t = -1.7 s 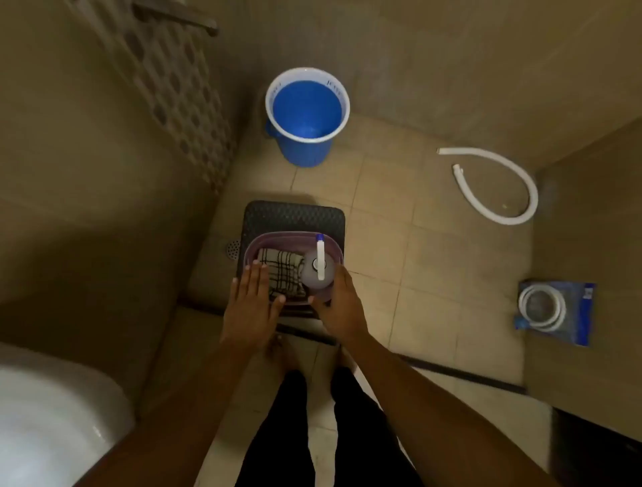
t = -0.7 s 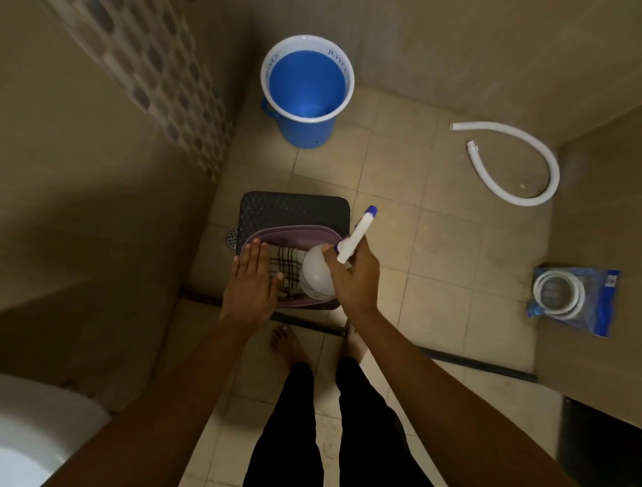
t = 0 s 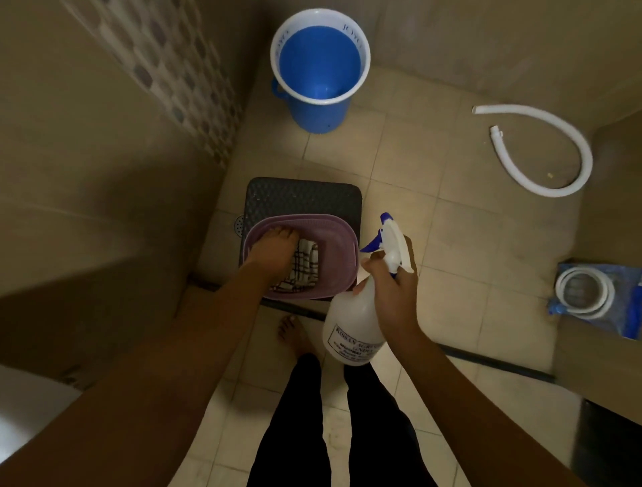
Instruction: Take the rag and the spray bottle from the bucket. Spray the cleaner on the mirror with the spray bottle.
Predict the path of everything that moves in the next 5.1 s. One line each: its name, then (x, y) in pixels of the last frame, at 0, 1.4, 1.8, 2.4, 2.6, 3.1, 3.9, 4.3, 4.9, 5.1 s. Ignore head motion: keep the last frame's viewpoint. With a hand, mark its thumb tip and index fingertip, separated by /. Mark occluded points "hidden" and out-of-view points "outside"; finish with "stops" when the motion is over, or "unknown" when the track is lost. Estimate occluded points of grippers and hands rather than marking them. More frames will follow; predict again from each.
white spray bottle with blue nozzle: (363, 306) (373, 345) outside hidden hidden hidden hidden hidden hidden hidden
light green checked rag: (299, 264) (283, 198) (164, 205) hidden hidden hidden hidden hidden hidden hidden
left hand: (287, 260)/(297, 224) (276, 186)/(291, 178) (40, 194)/(144, 130) unknown
right hand: (363, 259)/(384, 232) (358, 230)/(362, 212) unknown

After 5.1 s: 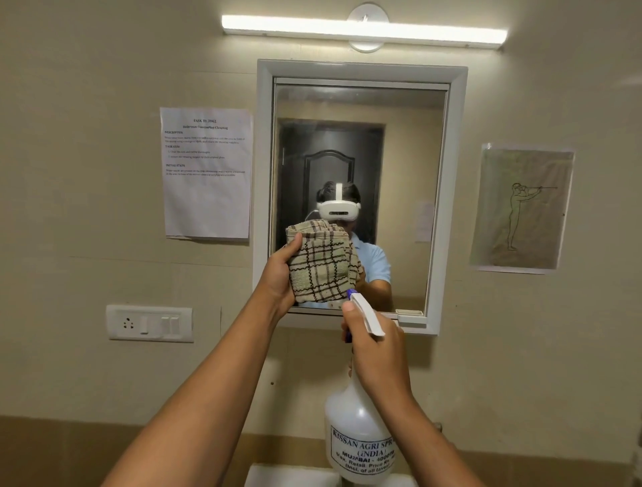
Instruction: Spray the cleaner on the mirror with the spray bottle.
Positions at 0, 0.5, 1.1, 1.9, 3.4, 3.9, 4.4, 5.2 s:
white spray bottle with blue nozzle: (359, 410) (337, 406) (394, 267) (451, 200) (296, 225) (331, 245) (423, 267) (353, 297)
light green checked rag: (323, 262) (299, 272) (271, 270) (321, 188) (232, 285) (263, 279) (323, 262) (255, 295)
left hand: (300, 236)/(320, 241) (271, 248)/(296, 251) (263, 264)/(275, 251) (311, 178)/(321, 168) (225, 281)/(231, 263) (254, 273)/(262, 259) (313, 254)/(318, 242) (247, 285)/(253, 269)
right hand: (351, 301)/(348, 334) (332, 300)/(326, 329) (394, 172)/(385, 201) (467, 111)/(449, 138) (287, 130)/(282, 159) (325, 149)/(318, 177) (426, 171)/(416, 201) (353, 201)/(344, 230)

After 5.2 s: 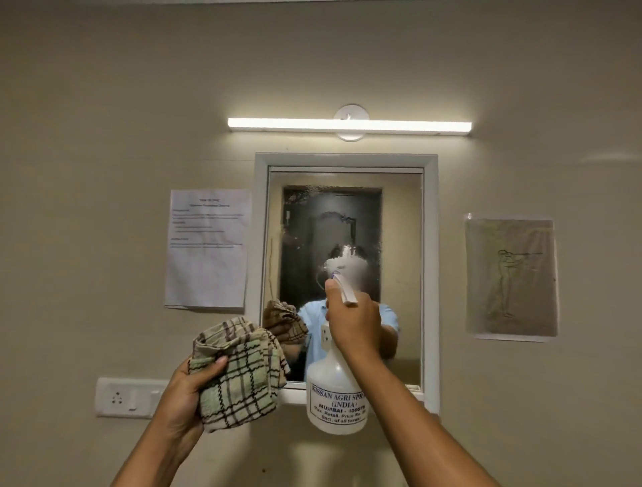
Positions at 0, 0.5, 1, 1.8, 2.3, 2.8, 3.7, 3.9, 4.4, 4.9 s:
white spray bottle with blue nozzle: (336, 377) (270, 413) (363, 431) (290, 472) outside outside outside outside outside outside
light green checked rag: (239, 374) (201, 364) (274, 370) (215, 413) (179, 436) (261, 436) (206, 468) (242, 471) outside outside
left hand: (230, 364)/(239, 345) (189, 355)/(201, 336) (262, 363)/(273, 345) (203, 403)/(216, 382) (168, 429)/(182, 405) (251, 426)/(263, 404) (194, 458)/(209, 434) (232, 460)/(246, 440) (335, 484)/(349, 464) outside
right hand: (334, 278)/(327, 306) (285, 308)/(279, 337) (382, 320)/(377, 344) (313, 353)/(308, 381) (276, 381)/(276, 411) (389, 382)/(383, 398) (324, 428)/(321, 462) (372, 432)/(370, 469) (436, 479)/outside outside

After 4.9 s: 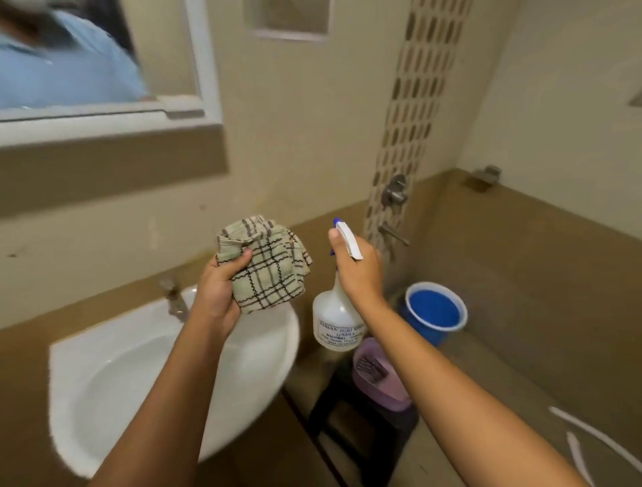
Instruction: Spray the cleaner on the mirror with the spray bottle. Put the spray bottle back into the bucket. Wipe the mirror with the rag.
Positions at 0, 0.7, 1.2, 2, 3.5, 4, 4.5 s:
white spray bottle with blue nozzle: (338, 304) (437, 333) (420, 351) (406, 375) (435, 321) hidden hidden
light green checked rag: (264, 263) (381, 310) (384, 322) (378, 337) (363, 257) (252, 243) (72, 254)
left hand: (254, 257)/(256, 243) (377, 301)/(378, 296) (381, 312)/(385, 310) (376, 329)/(380, 328) (363, 247)/(359, 245) (237, 224)/(233, 219) (34, 228)/(28, 225)
right hand: (336, 228)/(335, 257) (427, 300)/(432, 316) (422, 323)/(430, 339) (409, 360)/(418, 363) (380, 243)/(351, 251) (258, 240)/(247, 231) (48, 249)/(71, 234)

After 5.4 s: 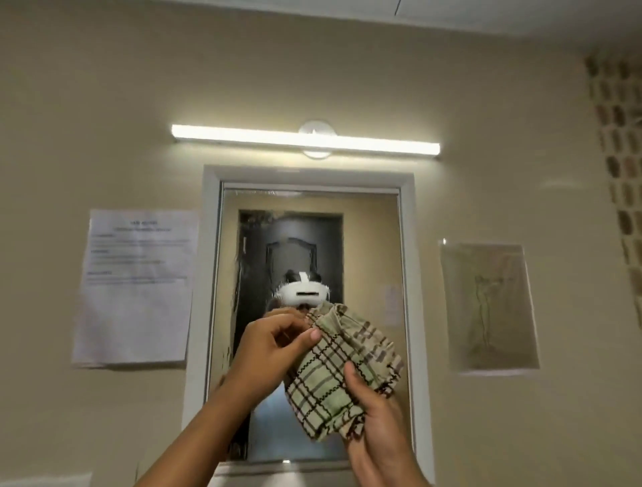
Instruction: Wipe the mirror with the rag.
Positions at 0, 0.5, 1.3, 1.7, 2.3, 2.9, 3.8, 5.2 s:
light green checked rag: (341, 370) (409, 200) (286, 184) (363, 191) (302, 194) (243, 239) (361, 213) (373, 245)
left hand: (323, 332)/(319, 333) (249, 210)/(239, 189) (217, 226)/(212, 186) (214, 229)/(212, 190) (213, 234)/(211, 188) (203, 256)/(201, 218) (198, 279)/(196, 233) (199, 288)/(206, 238)
right hand: (341, 369)/(339, 347) (395, 215)/(398, 211) (258, 210)/(262, 173) (337, 208)/(343, 176) (267, 208)/(280, 173) (217, 272)/(215, 233) (337, 235)/(344, 200) (349, 269)/(356, 231)

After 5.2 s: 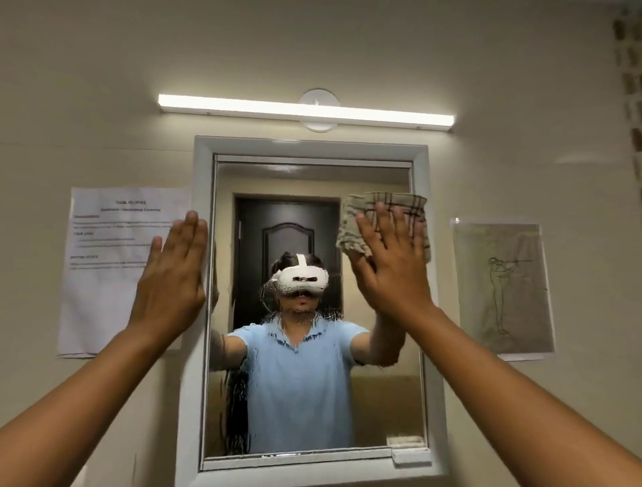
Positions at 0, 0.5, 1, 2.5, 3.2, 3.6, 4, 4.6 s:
light green checked rag: (384, 227) (333, 230) (251, 289) (249, 285) (378, 290) (393, 342) (317, 274) (252, 370)
left hand: (193, 275)/(199, 219) (199, 299)/(203, 242) (196, 301)/(196, 255) (201, 323)/(203, 275) (205, 347)/(198, 288) (200, 348)/(198, 294) (198, 346)/(196, 295) (188, 361)/(190, 308)
right hand: (357, 253)/(365, 212) (301, 259)/(309, 217) (226, 331)/(219, 287) (219, 327)/(223, 274) (361, 325)/(362, 278) (370, 372)/(380, 322) (271, 301)/(292, 247) (232, 412)/(215, 366)

